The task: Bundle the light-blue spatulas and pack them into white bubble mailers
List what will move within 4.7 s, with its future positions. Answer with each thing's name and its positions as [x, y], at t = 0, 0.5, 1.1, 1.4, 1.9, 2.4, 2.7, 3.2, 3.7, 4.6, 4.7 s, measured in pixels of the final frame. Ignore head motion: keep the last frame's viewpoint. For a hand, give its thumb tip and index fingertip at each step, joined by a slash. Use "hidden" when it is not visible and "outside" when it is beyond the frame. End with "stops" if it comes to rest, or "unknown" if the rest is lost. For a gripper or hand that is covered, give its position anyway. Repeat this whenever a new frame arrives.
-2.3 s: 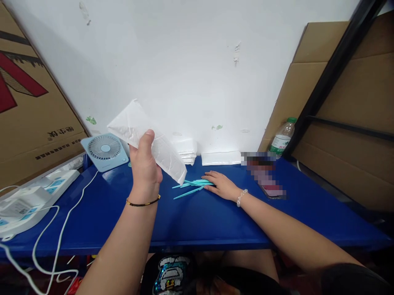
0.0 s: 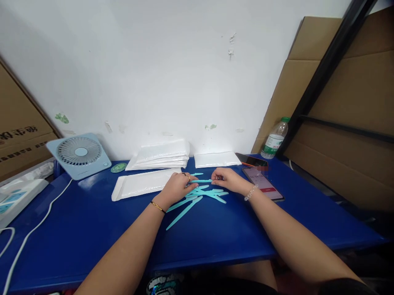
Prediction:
left hand: [198, 184]/[198, 184] [185, 178]/[187, 173] [191, 182]/[187, 186] [188, 177]/[187, 181] [187, 187]/[185, 184] [197, 181]/[193, 182] [191, 174]/[188, 176] [200, 188]/[199, 188] [187, 177]/[187, 175] stops
right hand: [212, 183]/[213, 183] [212, 181]/[212, 180] [210, 178]/[211, 178] [213, 176]/[214, 177] [213, 178]/[213, 180] [206, 180]/[206, 182] [221, 176]/[221, 178] [213, 188]/[214, 188] [222, 186]/[222, 181] [226, 179]/[223, 179] [222, 182]/[217, 180]

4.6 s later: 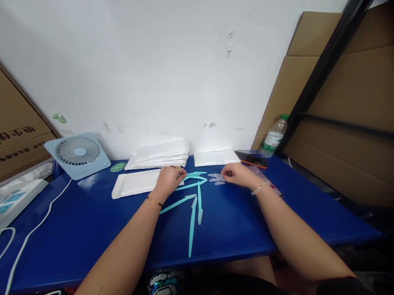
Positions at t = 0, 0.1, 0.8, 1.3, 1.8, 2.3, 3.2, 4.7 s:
left hand: [186, 175]/[187, 177] [185, 177]/[186, 175] [196, 178]/[201, 177] [191, 175]/[190, 182] [185, 201]/[181, 197] [190, 180]/[188, 181] [193, 195]/[193, 198] [192, 179]/[191, 183]
right hand: [226, 177]/[222, 177] [222, 180]/[217, 178] [207, 195]/[202, 194] [223, 160]/[224, 163] [218, 172]/[216, 173] [213, 174]/[212, 175] [206, 191]/[206, 194] [214, 171]/[212, 171]

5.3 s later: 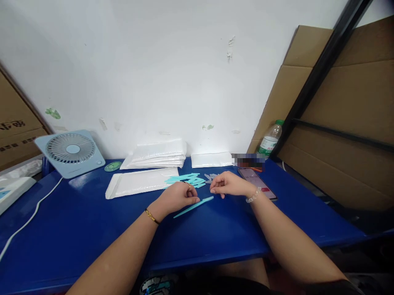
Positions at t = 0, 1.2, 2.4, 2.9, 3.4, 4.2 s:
left hand: [198, 199]/[195, 200] [186, 190]/[185, 191] [184, 187]/[182, 192] [181, 183]/[183, 179] [181, 178]/[180, 183] [184, 178]/[183, 183]
right hand: [213, 191]/[213, 193] [208, 185]/[206, 187] [209, 185]/[208, 187] [222, 181]/[219, 180] [217, 181]/[215, 183] [211, 171]/[210, 174]

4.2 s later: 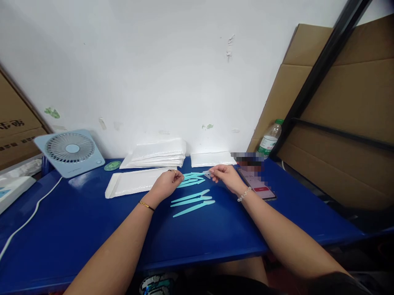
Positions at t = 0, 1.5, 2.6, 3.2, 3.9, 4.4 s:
left hand: [183, 177]/[182, 182] [181, 183]/[181, 185] [184, 186]/[184, 189] [188, 181]/[184, 190] stops
right hand: [210, 170]/[210, 174] [208, 176]/[208, 179] [207, 186]/[206, 188] [218, 178]/[217, 180] [210, 171]/[208, 172] [207, 175]/[206, 173]

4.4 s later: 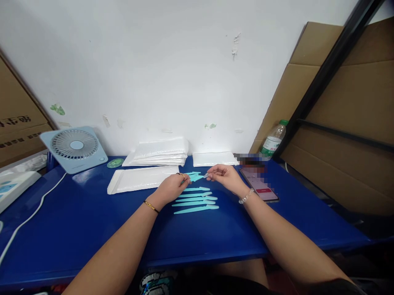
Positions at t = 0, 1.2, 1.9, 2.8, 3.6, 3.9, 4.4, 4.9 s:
left hand: [190, 180]/[186, 189] [184, 178]/[183, 180] [185, 175]/[184, 178] [187, 176]/[187, 179] [184, 181]/[183, 182] [185, 174]/[185, 176] [190, 177]/[189, 179] [192, 179]/[192, 182]
right hand: [209, 175]/[208, 173] [216, 175]/[216, 178] [215, 175]/[215, 176] [210, 176]/[208, 174] [213, 174]/[213, 176] [213, 170]/[211, 170] [213, 170]/[210, 167] [207, 177]/[203, 174]

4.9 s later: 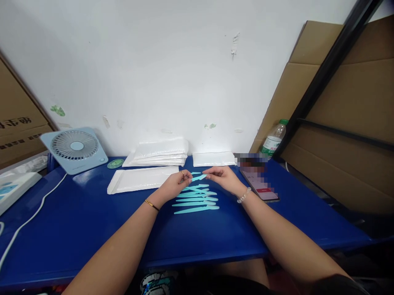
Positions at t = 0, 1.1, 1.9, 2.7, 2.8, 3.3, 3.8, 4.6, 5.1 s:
white bubble mailer: [142, 179] [142, 179] [142, 179] [142, 179] [142, 179] [142, 179] [142, 179] [142, 179] [144, 195]
bunch of light-blue spatulas: [196, 197] [196, 197] [196, 197] [196, 197] [200, 198] [201, 197] [207, 183] [238, 190] [229, 179]
left hand: [192, 179]/[192, 182] [192, 173]/[190, 173] [193, 174]/[191, 174] [201, 195]/[194, 175] [200, 215]/[197, 181] [194, 203]/[195, 198] [220, 186]/[213, 187] [214, 220]/[213, 194] [175, 188]/[171, 181]
right hand: [207, 177]/[203, 174] [218, 164]/[220, 162] [215, 164]/[217, 163] [208, 179]/[210, 179] [209, 183]/[211, 183] [209, 201]/[203, 197] [213, 183]/[204, 152] [223, 174]/[219, 181] [215, 177]/[215, 178]

